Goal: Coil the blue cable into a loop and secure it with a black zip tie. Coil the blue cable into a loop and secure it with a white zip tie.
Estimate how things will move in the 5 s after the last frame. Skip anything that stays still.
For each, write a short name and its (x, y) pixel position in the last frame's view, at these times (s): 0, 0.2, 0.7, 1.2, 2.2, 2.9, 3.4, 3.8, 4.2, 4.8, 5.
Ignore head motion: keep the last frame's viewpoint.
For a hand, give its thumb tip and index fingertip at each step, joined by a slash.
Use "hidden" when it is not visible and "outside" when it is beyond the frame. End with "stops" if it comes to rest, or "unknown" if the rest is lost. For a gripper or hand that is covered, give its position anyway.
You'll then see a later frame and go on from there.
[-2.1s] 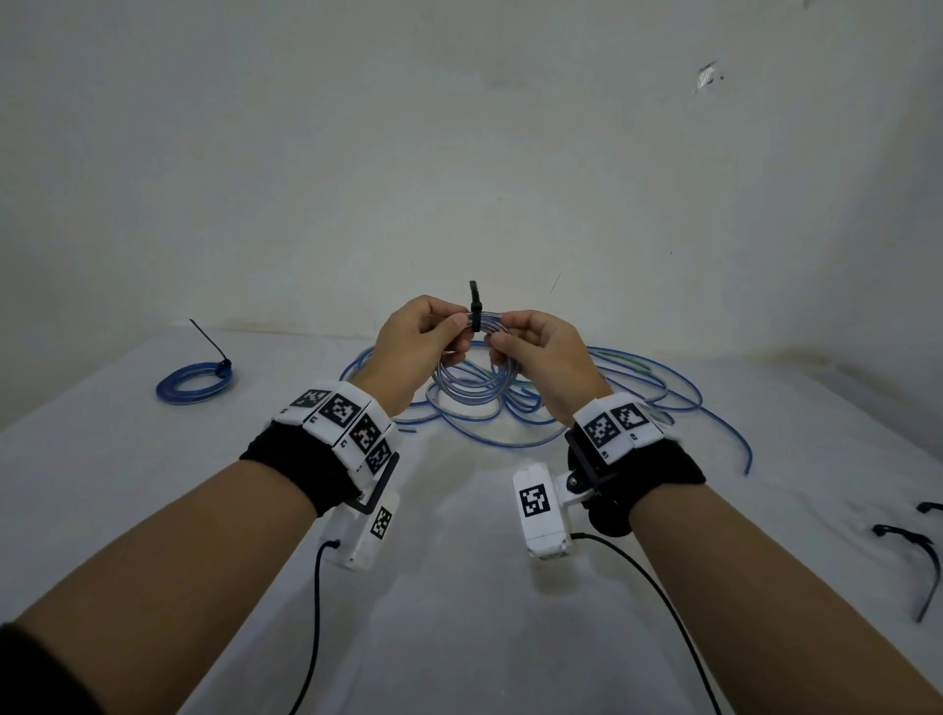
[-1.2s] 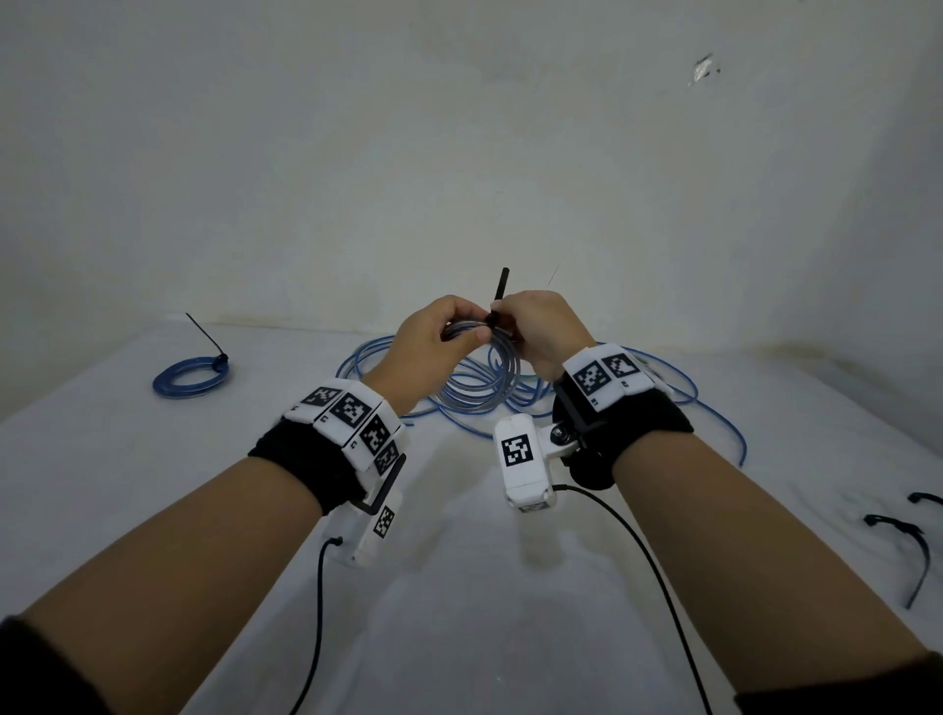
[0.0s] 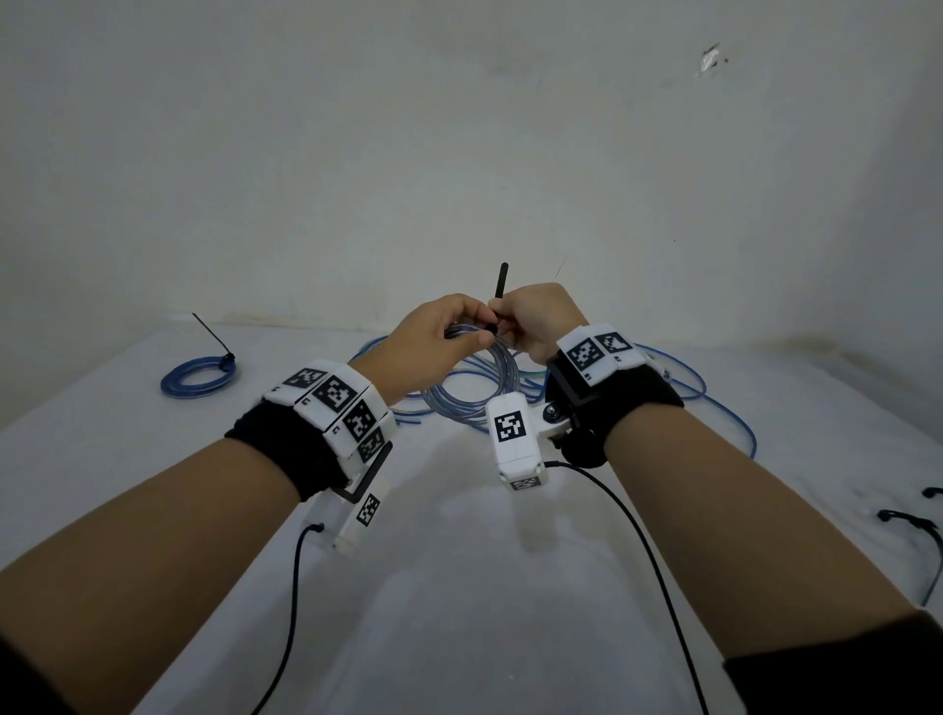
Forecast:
coiled blue cable: (471, 377) (456, 344) (385, 318) (243, 331) (128, 419) stops
black zip tie: (500, 289) (465, 290) (396, 257) (244, 256) (136, 363) stops
long blue cable: (533, 383) (533, 383) (533, 383) (533, 383) (533, 383) (533, 383) (533, 383) (580, 356) (574, 347) (571, 352) (580, 357)
left hand: (488, 333)/(495, 320) (455, 292)/(463, 281) (365, 270)/(367, 295) (201, 317)/(224, 315) (110, 414)/(106, 410) (412, 355)/(405, 360) (552, 420)/(539, 410) (530, 380)/(531, 398) (492, 329)/(498, 346) (510, 322)/(513, 347) (504, 326)/(514, 357)
right hand: (491, 311)/(495, 315) (482, 278)/(472, 303) (380, 306)/(391, 310) (296, 315)/(306, 343) (143, 391)/(167, 408) (493, 366)/(502, 372) (584, 367)/(594, 381) (573, 369)/(562, 355) (599, 306)/(590, 304) (550, 321)/(543, 286) (571, 289)/(569, 289)

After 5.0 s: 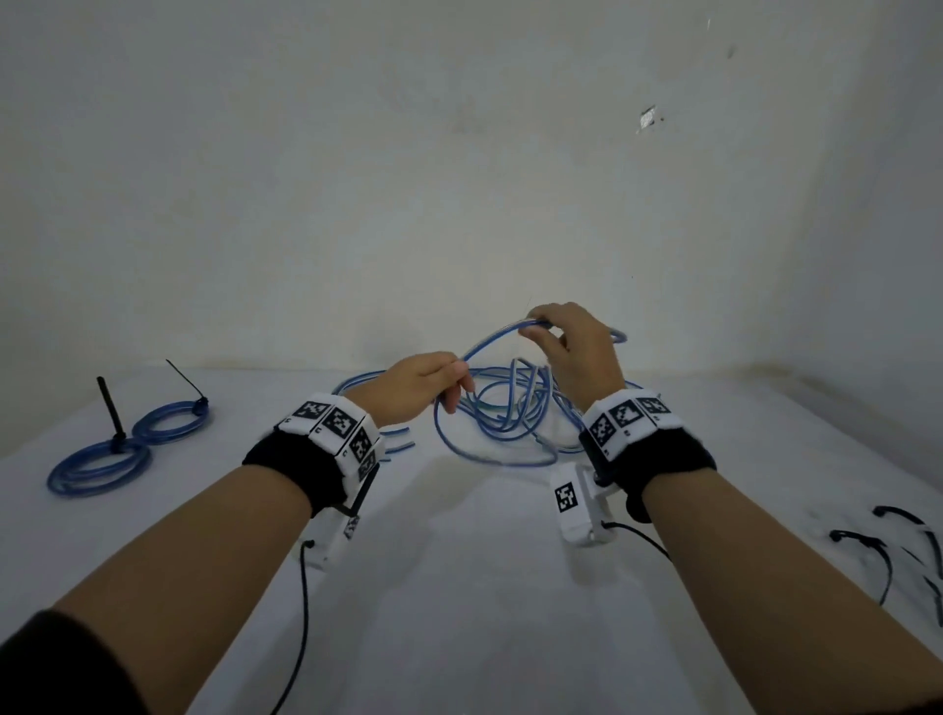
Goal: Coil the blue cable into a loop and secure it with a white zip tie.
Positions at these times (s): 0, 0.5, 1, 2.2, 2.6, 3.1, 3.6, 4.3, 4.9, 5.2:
long blue cable: (504, 391) (495, 382) (507, 377) (506, 356) (492, 365) (497, 388) (503, 375) (482, 335) (471, 338) (442, 325)
left hand: (463, 362)/(472, 390) (458, 347)/(464, 379) (460, 330)/(478, 356) (452, 289)/(472, 282) (484, 347)/(494, 356) (467, 362)/(454, 393) (490, 344)/(505, 378) (440, 296)/(459, 297) (486, 350)/(478, 353) (462, 344)/(454, 346)
right hand: (524, 325)/(523, 325) (520, 310)/(519, 316) (573, 300)/(558, 322) (531, 392)/(528, 374) (511, 388)/(506, 383) (537, 391)/(519, 365) (523, 365)/(524, 371) (517, 388)/(512, 390) (497, 399)/(487, 377) (516, 390)/(519, 388)

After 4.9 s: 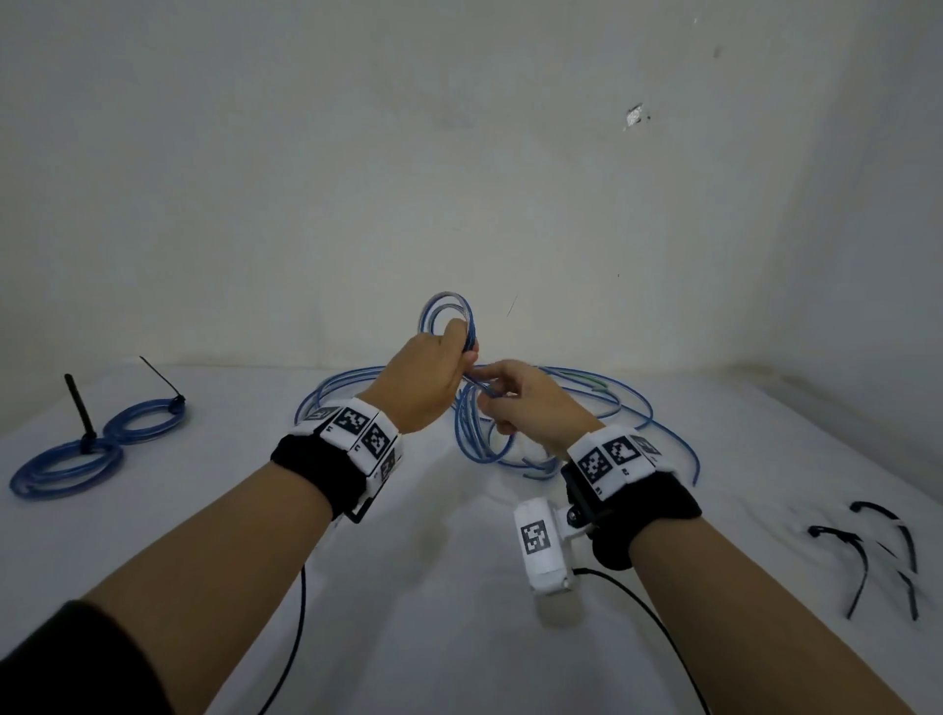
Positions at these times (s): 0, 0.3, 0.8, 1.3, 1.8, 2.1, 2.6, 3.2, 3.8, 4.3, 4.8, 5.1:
long blue cable: (457, 336) (427, 322) (479, 381) (468, 370) (456, 335) (427, 322) (450, 333) (457, 330) (421, 371) (449, 396) (476, 386) (478, 360)
left hand: (470, 348)/(462, 352) (445, 342)/(438, 344) (463, 355)/(464, 376) (461, 323)/(463, 353) (435, 294)/(456, 303) (406, 285)/(423, 284) (435, 290)/(458, 309) (480, 346)/(469, 357) (434, 356)/(427, 392) (431, 371)/(434, 406) (479, 325)/(482, 363) (472, 307)/(477, 336)
right hand: (480, 398)/(471, 376) (501, 389)/(503, 388) (551, 351)/(536, 345) (507, 358)/(505, 325) (494, 374)/(481, 387) (492, 401)/(484, 396) (509, 381)/(500, 371) (493, 386)/(487, 388) (523, 394)/(514, 388) (477, 400)/(469, 367) (514, 381)/(508, 387) (522, 373)/(504, 368)

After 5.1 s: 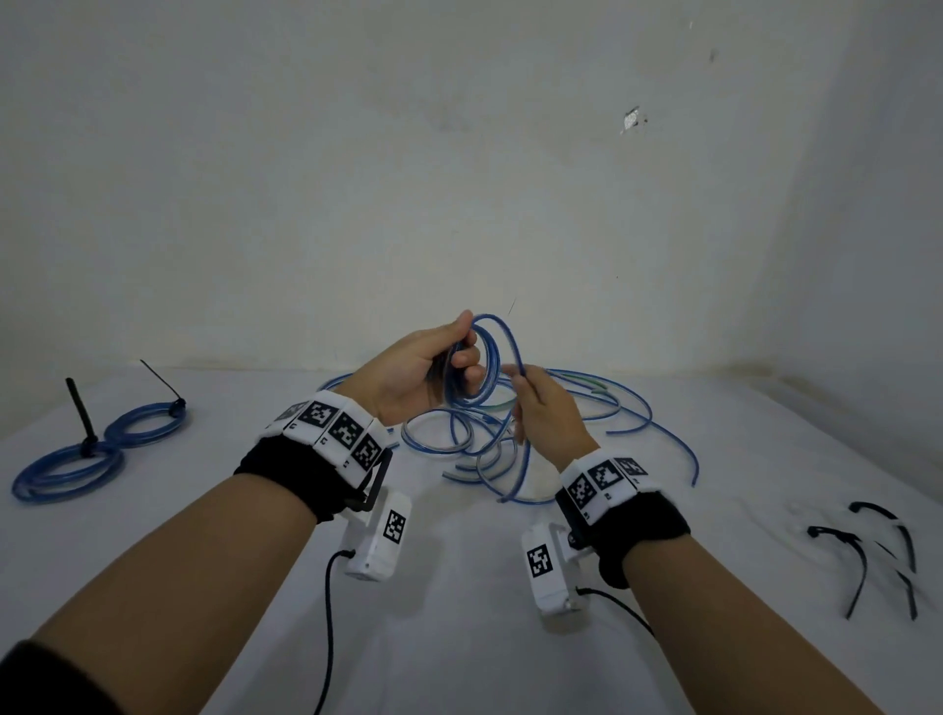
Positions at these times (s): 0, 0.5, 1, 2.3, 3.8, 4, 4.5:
long blue cable: (474, 363) (452, 336) (454, 354) (472, 428) (512, 401) (518, 404) (544, 418)
left hand: (468, 310)/(472, 339) (427, 292)/(434, 312) (435, 307)/(456, 326) (479, 340)/(472, 375) (491, 347)/(517, 373) (502, 348)/(525, 380) (540, 366)/(547, 402)
right hand: (518, 375)/(500, 370) (512, 388)/(500, 386) (467, 397)/(469, 406) (484, 378)/(471, 369) (528, 398)/(520, 391) (535, 398)/(523, 386) (567, 409)/(561, 371)

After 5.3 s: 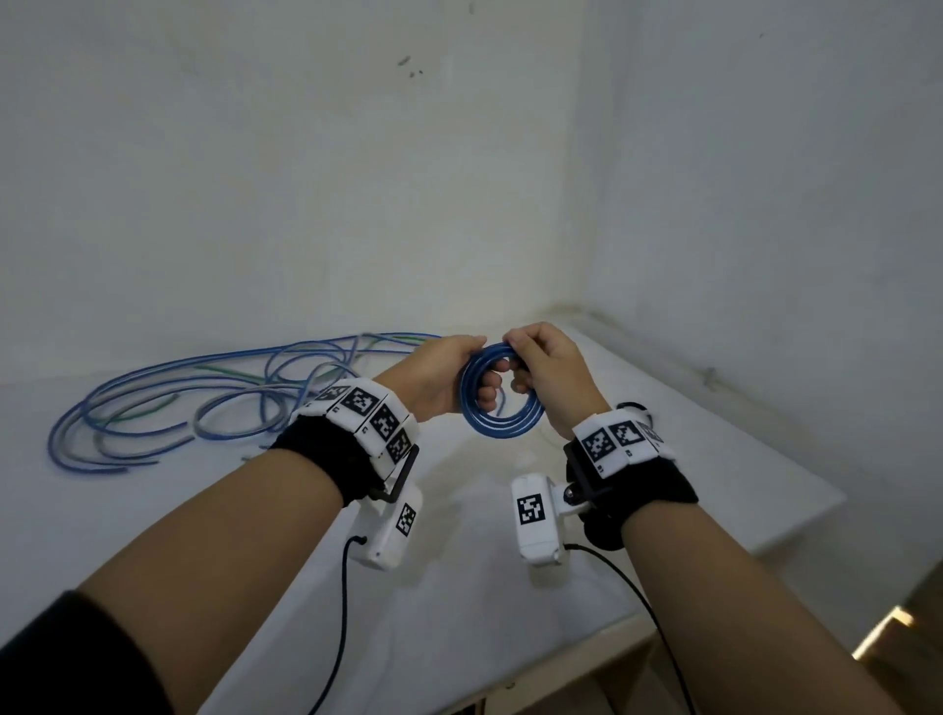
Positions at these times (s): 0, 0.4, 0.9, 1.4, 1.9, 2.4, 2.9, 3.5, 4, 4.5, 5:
long blue cable: (501, 392) (567, 397) (553, 386) (540, 391) (430, 381) (341, 413) (262, 419) (199, 417) (177, 421) (185, 429) (206, 434)
white zip tie: hidden hidden hidden (622, 413) (473, 390) (364, 378) (266, 374) (185, 343) (174, 348) (188, 357) (214, 357)
left hand: (485, 338)/(505, 370) (557, 346)/(566, 374) (537, 345)/(548, 362) (530, 349)/(543, 371) (414, 339)/(428, 359) (334, 365)/(350, 389) (253, 366)/(256, 384) (187, 339)/(197, 346) (177, 342)/(175, 359) (186, 353)/(187, 370) (210, 360)/(214, 376)
right hand: (512, 335)/(509, 346) (584, 352)/(578, 359) (619, 415)/(642, 422) (616, 406)/(619, 413) (496, 384)/(489, 387) (387, 366)/(386, 370) (283, 366)/(276, 356) (201, 334)/(197, 346) (182, 346)/(181, 365) (191, 355)/(193, 370) (219, 363)/(215, 373)

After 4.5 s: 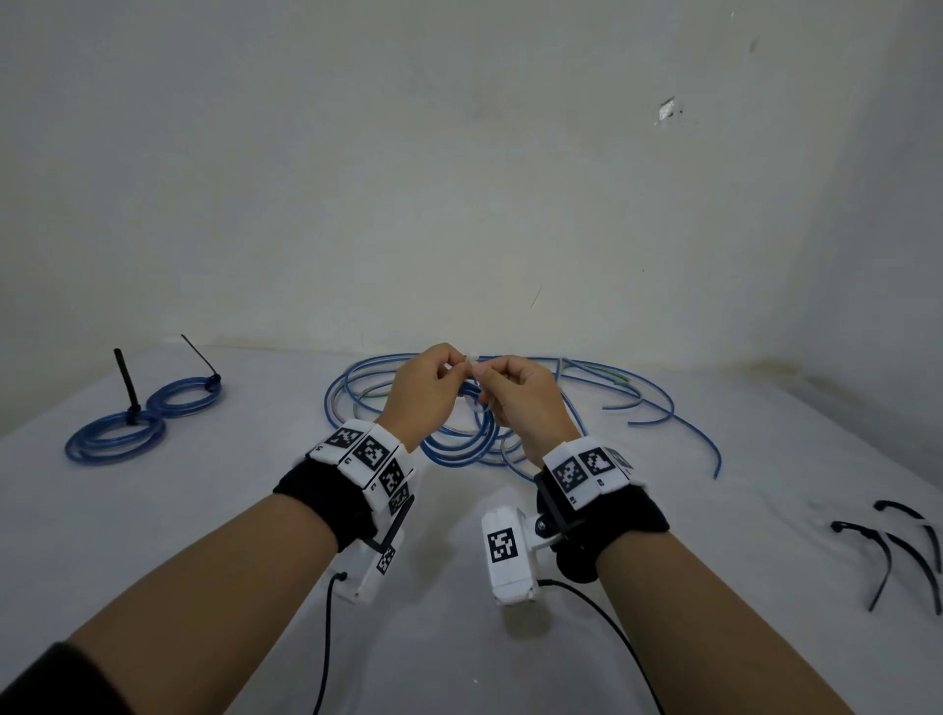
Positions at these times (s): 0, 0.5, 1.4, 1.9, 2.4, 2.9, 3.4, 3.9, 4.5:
long blue cable: (458, 425) (473, 432) (487, 433) stops
white zip tie: (471, 363) (490, 366) (508, 370) (509, 370) (511, 371) (513, 374) (515, 374) (511, 366) (507, 367)
left hand: (468, 358)/(468, 373) (485, 367)/(484, 382) (499, 372)/(502, 384) (497, 370)/(504, 373) (503, 369)/(503, 371) (506, 370)/(505, 375) (507, 372)/(508, 378) (499, 365)/(502, 369) (499, 367)/(501, 371)
right hand: (478, 361)/(472, 374) (497, 373)/(488, 380) (512, 372)/(514, 389) (510, 372)/(517, 388) (514, 376)/(512, 388) (515, 375)/(514, 387) (519, 377)/(509, 383) (525, 373)/(519, 381) (515, 370)/(507, 375)

